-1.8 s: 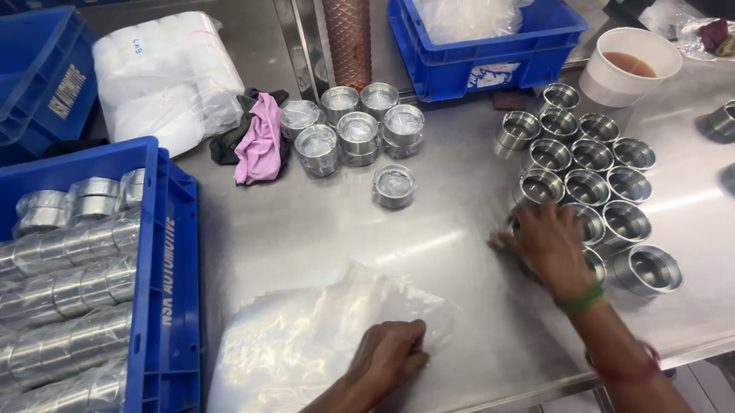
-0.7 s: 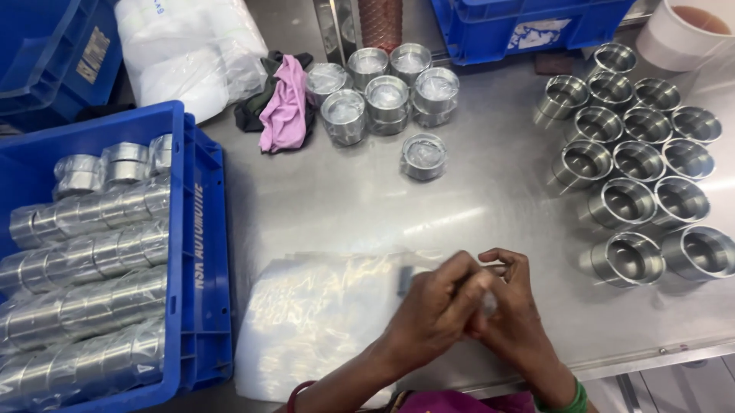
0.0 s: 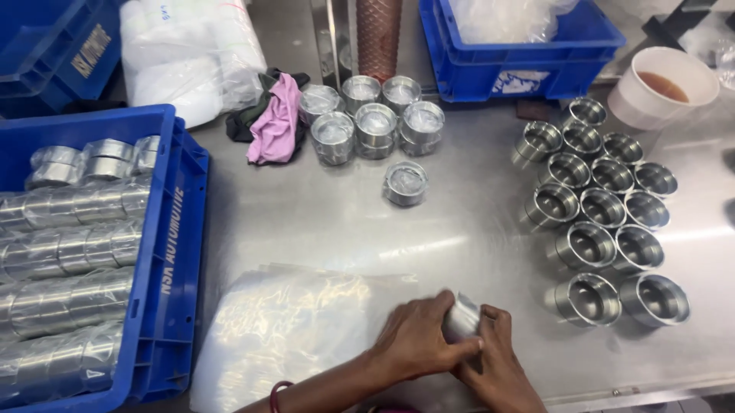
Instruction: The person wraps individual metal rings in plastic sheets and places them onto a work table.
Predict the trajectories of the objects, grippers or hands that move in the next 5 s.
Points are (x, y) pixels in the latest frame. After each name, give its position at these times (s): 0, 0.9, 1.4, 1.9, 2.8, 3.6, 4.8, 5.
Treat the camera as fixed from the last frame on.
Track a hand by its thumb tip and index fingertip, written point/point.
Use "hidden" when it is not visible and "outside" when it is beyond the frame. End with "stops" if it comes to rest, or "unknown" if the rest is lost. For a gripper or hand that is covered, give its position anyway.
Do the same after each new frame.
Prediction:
metal ring: (462, 318) (373, 165) (365, 172) stops
metal ring: (541, 140) (541, 140) (545, 153) (459, 252) (427, 276) (435, 252) (401, 172) (401, 172)
metal ring: (555, 205) (555, 205) (555, 205) (555, 205) (555, 205) (555, 205) (508, 264) (497, 284)
clear plastic sheet: (462, 318) (373, 165) (365, 172) stops
clear plastic sheet: hidden hidden (381, 306) (391, 335) (436, 277) (436, 252) (405, 167) (405, 167)
left hand: (470, 338)/(448, 316) (425, 340)/(422, 337) (430, 335)/(423, 336) (423, 321)/(414, 315) (436, 250)/(428, 263) (434, 270)/(424, 256) (424, 288)/(420, 286) (430, 286)/(421, 290)
right hand: (451, 349)/(467, 312) (422, 146)/(430, 176) (513, 161)/(547, 143) (438, 272)/(452, 232) (411, 285)/(417, 258) (422, 285)/(436, 239) (485, 285)/(499, 236) (472, 298)/(491, 254)

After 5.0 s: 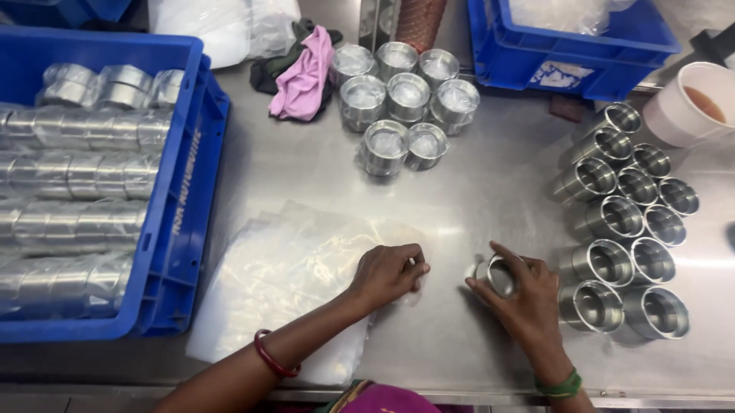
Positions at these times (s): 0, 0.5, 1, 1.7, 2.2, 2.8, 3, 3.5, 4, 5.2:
metal ring: (501, 275) (422, 274) (436, 269) (461, 259) (429, 129) stops
metal ring: (594, 177) (594, 177) (594, 177) (594, 177) (594, 177) (583, 166) (527, 207) (445, 281) (419, 261) (472, 137)
clear plastic sheet: (388, 247) (400, 283) (453, 268) (461, 259) (429, 129) stops
clear plastic sheet: hidden hidden hidden hidden hidden (388, 248) (396, 250) (396, 262) (442, 268) (473, 135)
left hand: (427, 270)/(418, 273) (410, 268)/(403, 272) (453, 272)/(442, 250) (467, 275)/(444, 264) (380, 309)/(386, 302) (402, 297)/(396, 300) (421, 290)/(419, 289) (421, 265)/(415, 275) (451, 247)/(443, 257) (349, 323)/(347, 308)
right hand: (468, 287)/(493, 246) (441, 245)/(440, 249) (443, 272)/(446, 253) (456, 262)/(470, 242) (450, 120)/(448, 139) (539, 162)/(587, 139) (491, 216)/(518, 172) (434, 273)/(455, 247) (427, 279)/(442, 256) (482, 134)/(484, 146)

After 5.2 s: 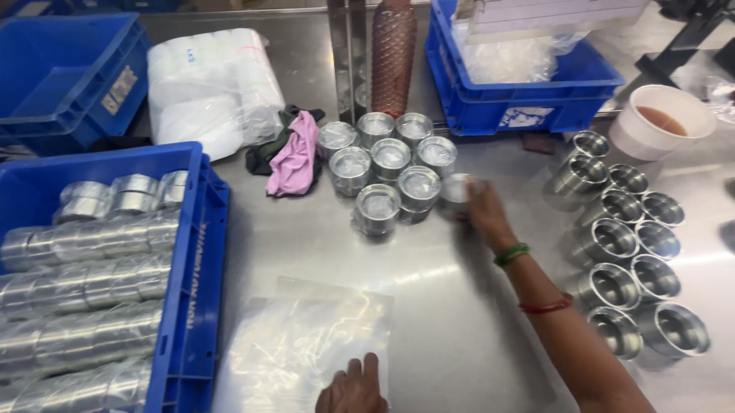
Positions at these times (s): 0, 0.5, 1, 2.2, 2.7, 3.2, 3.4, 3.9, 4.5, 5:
metal ring: (458, 193) (448, 211) stops
metal ring: (587, 171) (571, 177) (523, 273) (425, 335) (441, 310) (455, 182) (461, 185) (472, 204) (457, 179) (447, 204)
metal ring: (589, 146) (580, 155) (519, 237) (495, 267) (495, 267) (495, 267) (495, 267) (492, 278) (491, 274) (488, 293)
clear plastic sheet: hidden (330, 332) (393, 331) (453, 328) (441, 308) (455, 181) (461, 185) (472, 204) (457, 179) (447, 204)
clear plastic sheet: hidden hidden hidden hidden hidden hidden hidden (367, 335) (379, 328) (383, 326)
left hand: (367, 388)/(363, 371) (356, 378)/(349, 368) (416, 388)/(412, 387) (426, 356)/(419, 303) (449, 328)/(429, 306) (365, 406)/(356, 379) (355, 373)/(353, 371) (413, 357)/(412, 362) (421, 351)/(418, 354) (422, 334)/(417, 334)
right hand: (469, 180)/(474, 190) (538, 176)/(587, 155) (493, 282)/(527, 240) (446, 337)/(440, 317) (435, 336)/(451, 294) (465, 166)/(468, 183) (473, 165)/(484, 180) (460, 288)/(488, 230) (446, 201)/(471, 158) (463, 314)/(472, 262)

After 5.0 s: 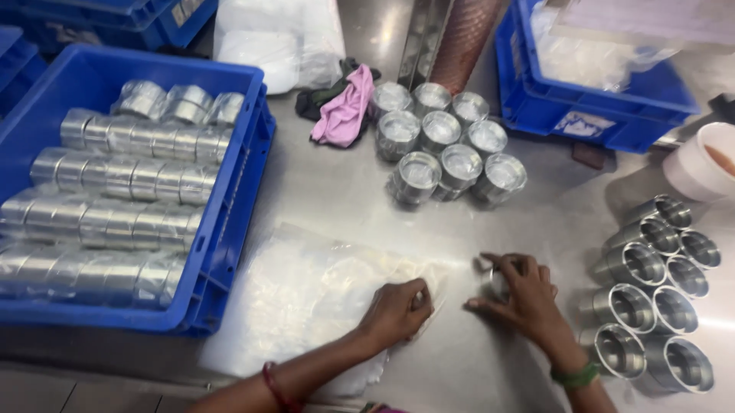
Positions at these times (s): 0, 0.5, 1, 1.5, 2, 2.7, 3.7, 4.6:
metal ring: (503, 281) (437, 303) (448, 279) (434, 271) (460, 270) (459, 221) stops
metal ring: (618, 350) (618, 350) (618, 350) (618, 350) (618, 350) (596, 352) (419, 310) (469, 339)
clear plastic sheet: (402, 285) (422, 299) (462, 282) (436, 280) (460, 270) (464, 215) stops
clear plastic sheet: hidden hidden hidden hidden hidden (400, 310) (451, 320) (469, 339)
left hand: (430, 307)/(424, 306) (418, 280)/(409, 291) (457, 285)/(449, 265) (432, 287)/(416, 261) (376, 351)/(373, 314) (398, 361)/(399, 360) (472, 330)/(463, 332) (452, 340)/(440, 326)
right hand: (470, 299)/(488, 252) (442, 280)/(449, 273) (433, 295)/(439, 276) (435, 304)/(435, 280) (464, 246)/(469, 239) (543, 350)/(577, 331) (444, 338)/(457, 325) (459, 324)/(478, 323)

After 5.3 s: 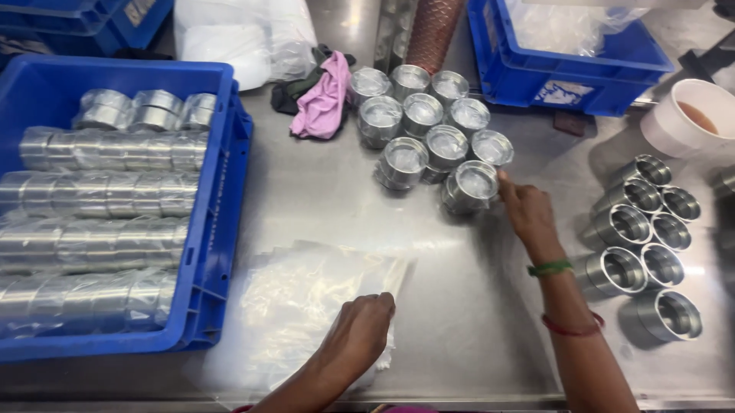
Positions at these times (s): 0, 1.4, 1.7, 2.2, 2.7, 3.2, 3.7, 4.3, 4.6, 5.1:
metal ring: (620, 270) (377, 288) (438, 298) (475, 312) (452, 294) (418, 211) stops
metal ring: (675, 314) (675, 314) (675, 314) (675, 314) (675, 314) (675, 314) (545, 318) (405, 306) (455, 320) (473, 316)
clear plastic sheet: (367, 285) (393, 287) (465, 300) (476, 302) (455, 290) (414, 206) stops
clear plastic sheet: hidden hidden hidden hidden hidden (387, 297) (402, 290) (416, 304) (481, 323) (470, 315)
left hand: (378, 313)/(379, 314) (460, 295)/(449, 295) (443, 322)/(442, 275) (475, 308)/(457, 274) (460, 373)/(451, 335) (409, 327)/(408, 323) (436, 324)/(427, 322) (481, 318)/(467, 309) (447, 336)/(452, 295) (471, 333)/(452, 301)
right hand: (501, 177)/(510, 196) (433, 310)/(449, 276) (463, 312)/(459, 299) (464, 321)/(474, 299) (457, 261)/(458, 255) (530, 230)/(541, 221) (518, 321)/(546, 294) (434, 335)/(452, 294) (467, 328)/(466, 312) (448, 348)/(474, 311)

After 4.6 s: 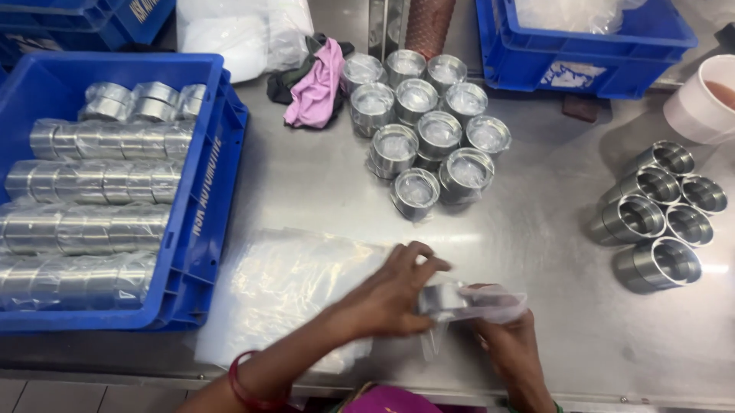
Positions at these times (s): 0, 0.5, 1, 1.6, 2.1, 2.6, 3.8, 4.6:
metal ring: (442, 298) (465, 296) (431, 212) (410, 177) stops
metal ring: (672, 262) (672, 262) (672, 262) (672, 262) (664, 229) (595, 253) (411, 290) (420, 270)
metal ring: (672, 157) (672, 157) (672, 157) (672, 157) (657, 151) (582, 163) (542, 171) (542, 171)
metal ring: (657, 185) (657, 185) (657, 185) (657, 185) (642, 177) (565, 195) (537, 209) (537, 209)
metal ring: (703, 194) (703, 194) (703, 194) (703, 194) (694, 185) (619, 196) (582, 201) (582, 201)
metal ring: (640, 216) (640, 216) (640, 216) (640, 216) (624, 207) (558, 239) (519, 256) (519, 256)
clear plastic sheet: (473, 303) (465, 296) (433, 212) (410, 177) stops
clear plastic sheet: hidden hidden hidden (388, 277) (395, 279) (393, 262) (378, 264) (433, 293)
left hand: (441, 317)/(446, 276) (468, 315)/(450, 283) (391, 330)/(382, 291) (407, 319)/(395, 316) (408, 296)/(397, 304) (418, 293)/(414, 298) (403, 281)/(391, 282) (419, 280)/(410, 260)
right hand: (467, 311)/(467, 295) (448, 331)/(475, 294) (437, 200)/(447, 204) (546, 146)/(564, 132) (638, 178)/(664, 165) (565, 196)/(589, 176) (413, 279)/(436, 266) (447, 307)/(436, 298)

